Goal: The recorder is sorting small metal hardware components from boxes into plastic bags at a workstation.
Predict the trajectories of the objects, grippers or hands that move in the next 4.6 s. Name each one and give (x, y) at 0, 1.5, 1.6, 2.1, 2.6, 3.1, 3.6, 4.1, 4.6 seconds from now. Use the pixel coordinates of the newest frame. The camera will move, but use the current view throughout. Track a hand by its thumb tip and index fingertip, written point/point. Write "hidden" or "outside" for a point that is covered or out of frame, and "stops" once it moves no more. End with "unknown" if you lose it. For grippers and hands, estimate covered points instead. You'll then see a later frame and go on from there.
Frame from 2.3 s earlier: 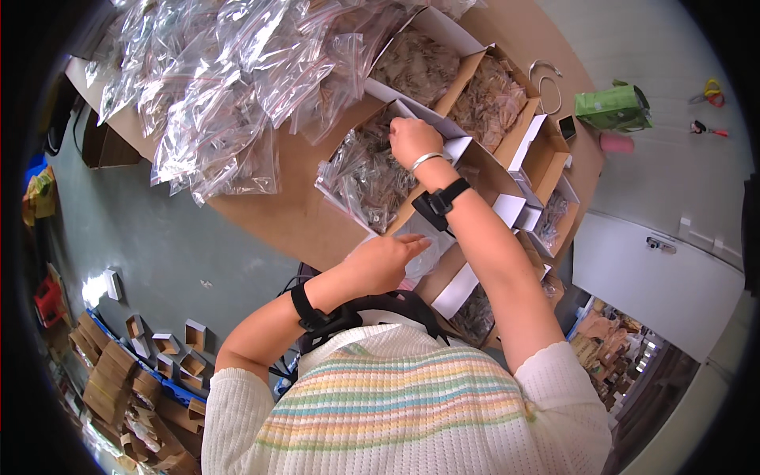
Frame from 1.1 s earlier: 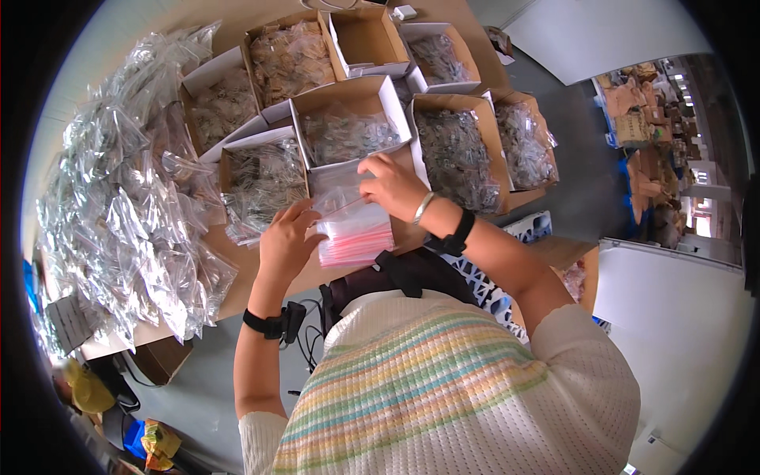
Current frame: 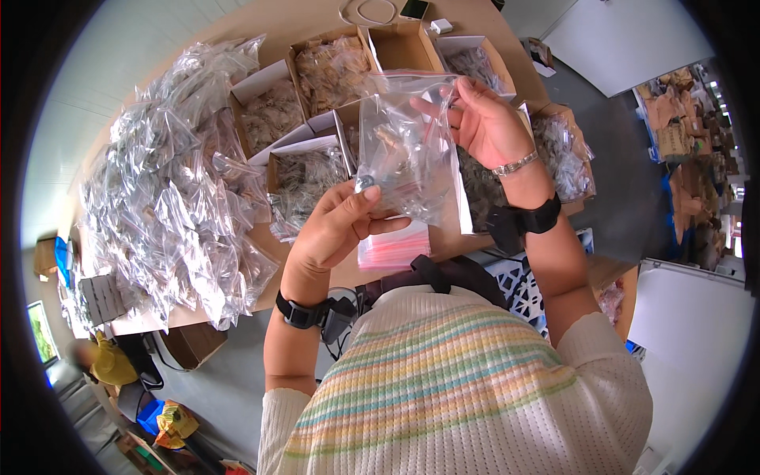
clear zip bag with red seal: (405, 152) (411, 172) (409, 174) (391, 210) (390, 214) (391, 210) (392, 206) stops
small packet of metal hardware: hidden hidden hidden hidden (511, 195) (520, 184) (392, 192) hidden hidden
left hand: (374, 189)/(396, 184) (391, 215)/(403, 206) (393, 215)/(403, 212) (389, 235)/(372, 201) (380, 213)/(371, 201) (366, 221)/(373, 208) (377, 217)/(386, 188) (365, 215)/(366, 207) (364, 209)/(362, 201)
right hand: (466, 81)/(453, 86) (476, 119)/(463, 115) (467, 127)/(459, 126) (424, 220)/(421, 215) (509, 197)/(515, 196) (531, 175)/(529, 175) (411, 185)/(404, 177) (413, 183)/(408, 178) (415, 187)/(415, 181)

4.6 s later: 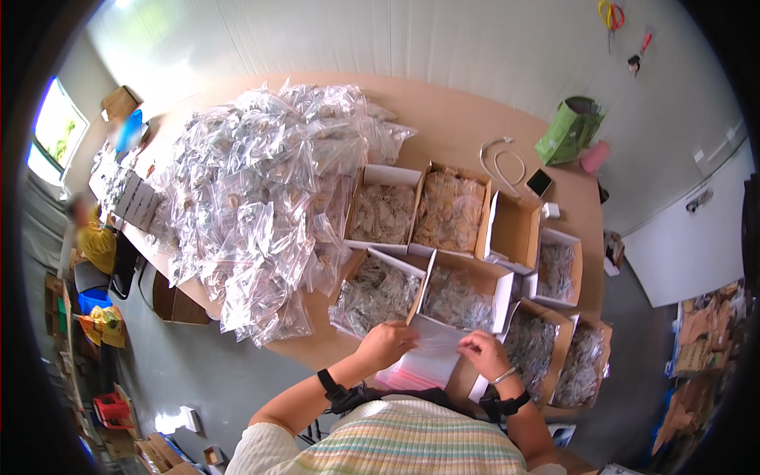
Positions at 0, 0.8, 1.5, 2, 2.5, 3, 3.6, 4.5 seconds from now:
clear zip bag with red seal: (435, 350) (432, 352) (437, 353) (189, 139) hidden hidden hidden hidden
clear zip bag with red seal: hidden hidden hidden (420, 357) (420, 357) (420, 361) (446, 368) (423, 387)
left hand: (413, 344)/(415, 338) (428, 343)/(427, 340) (422, 341)/(419, 336) (150, 118)/(153, 98) unknown
right hand: (460, 349)/(463, 344) (448, 344)/(452, 340) (465, 342)/(473, 340) (465, 347)/(473, 343) (428, 380)/(429, 360) (434, 364)/(439, 358) (447, 355)/(448, 355) (419, 370)/(426, 366)

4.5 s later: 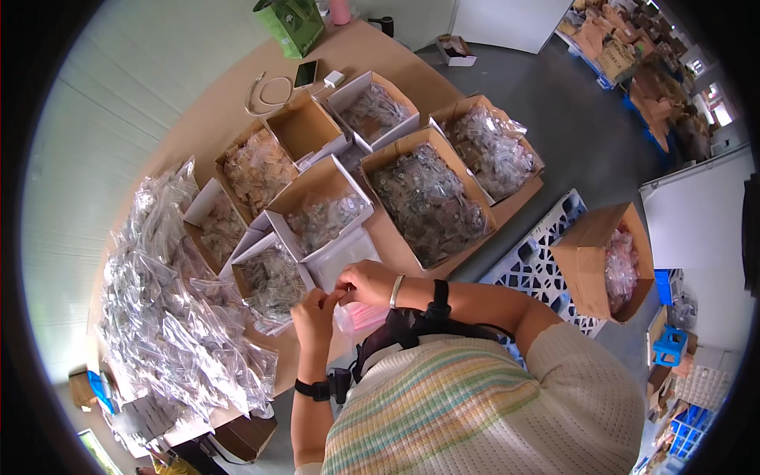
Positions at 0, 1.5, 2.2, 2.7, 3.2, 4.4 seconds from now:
clear zip bag with red seal: (347, 312) (321, 308) (321, 284) (324, 283) (331, 289) (335, 287)
bunch of small hardware packets: hidden hidden hidden (422, 210) (422, 210) (469, 148)
left hand: (334, 296)/(327, 301) (307, 307)/(314, 298) (303, 299)/(304, 276) (305, 296)/(310, 275) (313, 296)/(319, 282) (313, 294)/(320, 282)
right hand: (341, 301)/(345, 292) (422, 172)/(425, 170) (422, 239)/(423, 223) (425, 228)/(419, 218) (417, 213)/(425, 214) (464, 150)/(470, 144)

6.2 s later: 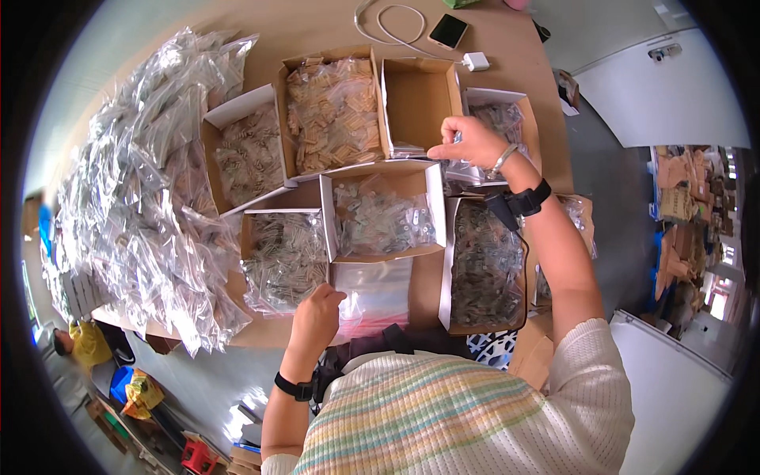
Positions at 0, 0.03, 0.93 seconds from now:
clear zip bag with red seal: (351, 308) (350, 307) (353, 291)
bunch of small hardware packets: (456, 139) (449, 140) (394, 282)
left hand: (332, 305)/(343, 300) (332, 305)/(343, 300) (340, 301)/(339, 271)
right hand: (434, 152)/(443, 142) (428, 159)/(436, 143) (365, 261)/(364, 268)

